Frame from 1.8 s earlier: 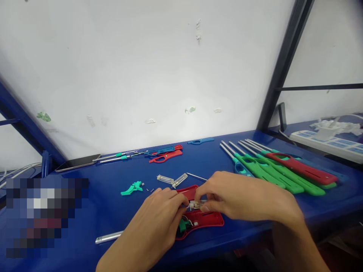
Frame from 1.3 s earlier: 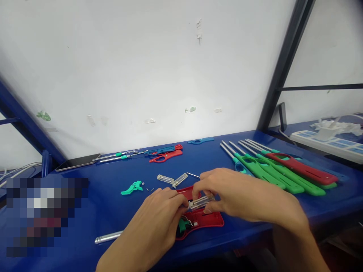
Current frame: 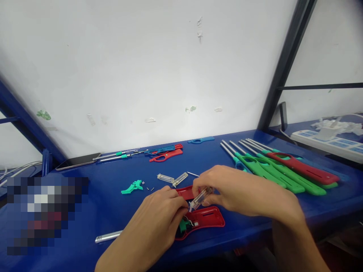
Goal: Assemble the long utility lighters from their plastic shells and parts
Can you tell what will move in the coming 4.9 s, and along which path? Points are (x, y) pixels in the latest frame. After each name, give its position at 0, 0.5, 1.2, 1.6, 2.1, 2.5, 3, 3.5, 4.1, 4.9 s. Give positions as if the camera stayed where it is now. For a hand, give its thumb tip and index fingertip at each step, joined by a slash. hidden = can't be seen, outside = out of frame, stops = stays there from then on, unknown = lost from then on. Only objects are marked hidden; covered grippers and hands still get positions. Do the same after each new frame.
right hand: (205, 199)/(202, 204) (205, 199)/(202, 203) (205, 199)/(202, 203) (205, 199)/(204, 205) (205, 200)/(202, 204) (205, 199)/(202, 204) (206, 200)/(203, 204) (211, 197)/(203, 202) (209, 199)/(204, 204) (209, 203)/(209, 211)

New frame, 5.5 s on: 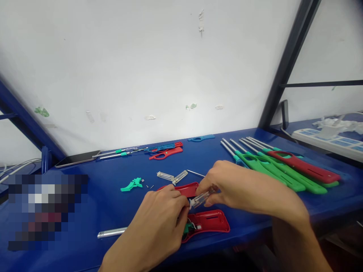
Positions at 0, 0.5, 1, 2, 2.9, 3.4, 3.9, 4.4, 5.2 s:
clear plastic fuel tank: (200, 199) (202, 198) (202, 197) (202, 197) (201, 198) (202, 198) (203, 199) (211, 214) (213, 217)
left hand: (183, 206)/(184, 222) (181, 204)/(185, 220) (182, 206)/(183, 224) (183, 206)/(184, 223) (182, 207)/(182, 226) (182, 207)/(182, 225) (183, 207)/(184, 225) (173, 227)/(185, 206) (177, 231)/(184, 217)
right hand: (207, 202)/(202, 207) (210, 200)/(209, 207) (208, 202)/(200, 206) (206, 202)/(198, 205) (207, 203)/(201, 207) (205, 204)/(199, 207) (207, 204)/(203, 209) (212, 220)/(209, 222) (213, 220)/(202, 219)

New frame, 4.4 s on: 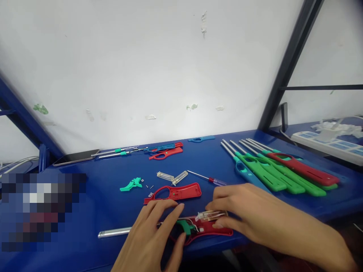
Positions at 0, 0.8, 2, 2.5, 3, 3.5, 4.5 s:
clear plastic fuel tank: (211, 215) (213, 218) (211, 224) (209, 221) (207, 218) (207, 218) hidden
red plastic shell half: (178, 193) (178, 193) (178, 193) (178, 193) (174, 193) (198, 190) (191, 223)
left hand: (172, 228)/(185, 206) (176, 231)/(184, 218) (186, 237)/(195, 223) (181, 230)/(193, 220) (181, 232)/(190, 216) (167, 229)/(174, 205) (154, 224)/(167, 213)
right hand: (212, 221)/(209, 223) (213, 221)/(202, 220) (214, 229)/(217, 233) (212, 222)/(213, 229) (195, 198)/(187, 198) (222, 179)/(215, 182) (216, 229)/(209, 209)

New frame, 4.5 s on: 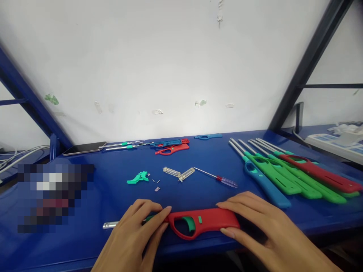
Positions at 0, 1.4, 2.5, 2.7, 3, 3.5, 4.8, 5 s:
red lighter body with metal tube: (189, 226) (189, 225) (190, 224) (192, 225) (186, 225) (187, 228) (194, 221) (196, 220)
red plastic shell half: (202, 221) (201, 219) (201, 218) (203, 219) (201, 219) (202, 223) (211, 216) (211, 226)
left hand: (162, 218)/(174, 209) (158, 219)/(172, 208) (170, 229)/(174, 210) (180, 228)/(176, 213) (180, 230)/(171, 217) (170, 226)/(173, 221) (170, 230)/(175, 212) (173, 230)/(179, 213)
right hand: (225, 229)/(217, 207) (223, 220)/(214, 204) (226, 226)/(218, 206) (225, 221)/(219, 207) (221, 225)/(217, 213) (218, 234)/(209, 218) (218, 225)/(213, 217) (220, 227)/(215, 211)

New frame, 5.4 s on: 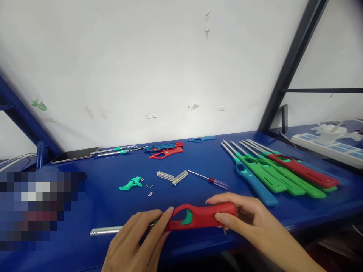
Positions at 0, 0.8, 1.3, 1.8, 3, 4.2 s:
red lighter body with metal tube: (188, 218) (183, 231) (176, 213) stops
small screwdriver with red and purple handle: (210, 180) (210, 180) (210, 180) (214, 177) (236, 179) (244, 182)
tiny metal screw: (147, 185) (147, 185) (147, 185) (146, 185) hidden (205, 194)
left hand: (158, 228)/(169, 210) (175, 230)/(184, 219) (170, 199)/(179, 201) (138, 185)/(146, 186) (188, 195)/(201, 196) (194, 195)/(202, 193)
right hand: (213, 213)/(205, 205) (202, 226)/(199, 219) (202, 194)/(196, 194) (219, 180)/(211, 176) (242, 169)/(242, 165) (255, 172)/(253, 168)

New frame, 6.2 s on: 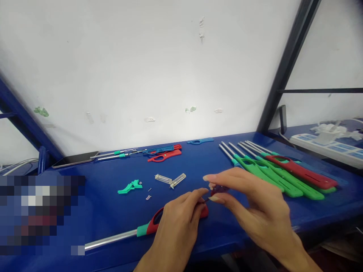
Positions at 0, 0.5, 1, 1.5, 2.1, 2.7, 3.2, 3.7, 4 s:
small screwdriver with red and purple handle: (213, 192) (205, 186) (207, 187) (205, 185) (206, 185) (205, 190) (205, 187) (203, 192) (203, 192)
left hand: (200, 200)/(211, 193) (202, 208)/(209, 203) (196, 207)/(209, 199) (201, 213)/(208, 212) (203, 212)/(210, 208) (205, 215)/(211, 197) stops
right hand: (213, 192)/(206, 180) (204, 179)/(194, 168) (210, 179)/(196, 172) (205, 181)/(199, 174) (207, 183)/(206, 177) (209, 182)/(199, 176) (209, 179)/(196, 170) (205, 188)/(197, 182) (209, 187)/(197, 182)

